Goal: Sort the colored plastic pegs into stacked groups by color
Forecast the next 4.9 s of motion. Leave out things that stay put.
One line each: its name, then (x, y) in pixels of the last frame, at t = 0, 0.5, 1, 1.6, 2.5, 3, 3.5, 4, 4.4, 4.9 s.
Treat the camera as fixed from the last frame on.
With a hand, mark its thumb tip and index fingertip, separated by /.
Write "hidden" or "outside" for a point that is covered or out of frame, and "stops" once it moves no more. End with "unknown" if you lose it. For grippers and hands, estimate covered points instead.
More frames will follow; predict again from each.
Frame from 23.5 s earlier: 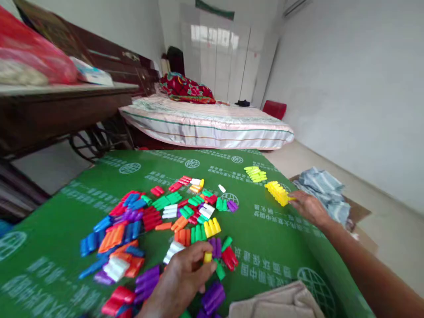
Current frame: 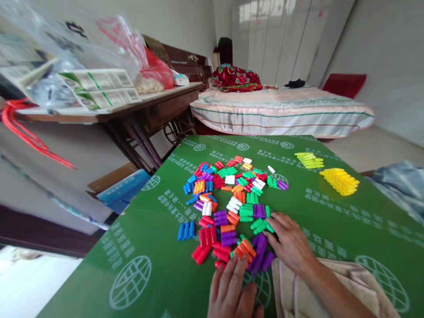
green peg cluster: (246, 213) (246, 213) (246, 213) (246, 213) (247, 211) (247, 211) (257, 220) (258, 224) (262, 216) (300, 198)
orange peg cluster: hidden (241, 243) (231, 232) (226, 228) hidden hidden hidden hidden hidden hidden
right hand: (268, 230)/(265, 221) (268, 230)/(266, 222) (269, 230)/(267, 222) (267, 230)/(267, 221) (268, 230)/(266, 224) (268, 229)/(265, 224) (271, 229)/(266, 214) (264, 233)/(262, 214) (270, 226)/(268, 209) (301, 204)/(306, 200)

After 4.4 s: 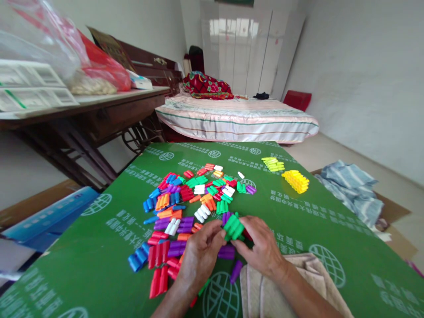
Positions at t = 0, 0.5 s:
green peg cluster: (233, 227) (269, 203)
left hand: (225, 232)/(225, 226) (212, 235)/(213, 225)
right hand: (239, 238)/(236, 221) (268, 209)/(273, 204)

